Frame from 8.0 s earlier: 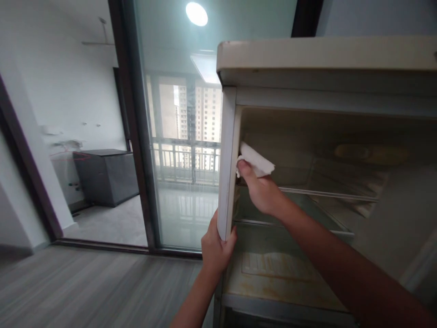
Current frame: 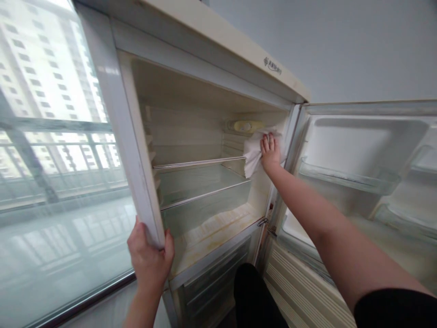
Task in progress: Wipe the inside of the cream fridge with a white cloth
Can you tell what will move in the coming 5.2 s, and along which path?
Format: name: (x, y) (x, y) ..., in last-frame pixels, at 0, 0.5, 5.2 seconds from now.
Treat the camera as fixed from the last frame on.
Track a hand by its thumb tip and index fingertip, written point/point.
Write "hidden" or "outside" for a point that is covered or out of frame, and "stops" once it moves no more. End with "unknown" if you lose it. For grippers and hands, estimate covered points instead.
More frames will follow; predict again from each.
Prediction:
white cloth: (255, 151) (250, 160) (226, 161)
left hand: (172, 233)/(138, 223) (170, 233)/(134, 226) (166, 235)/(133, 233)
right hand: (262, 152)/(260, 141) (248, 152)/(245, 151) (224, 154)/(224, 159)

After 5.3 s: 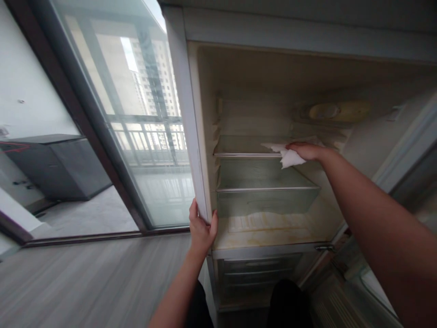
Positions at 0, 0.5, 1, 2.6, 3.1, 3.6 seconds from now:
white cloth: (289, 155) (287, 155) (274, 158) hidden hidden (269, 149)
right hand: (287, 147)/(286, 153) (285, 146)/(284, 150) (273, 147)/(269, 151) unknown

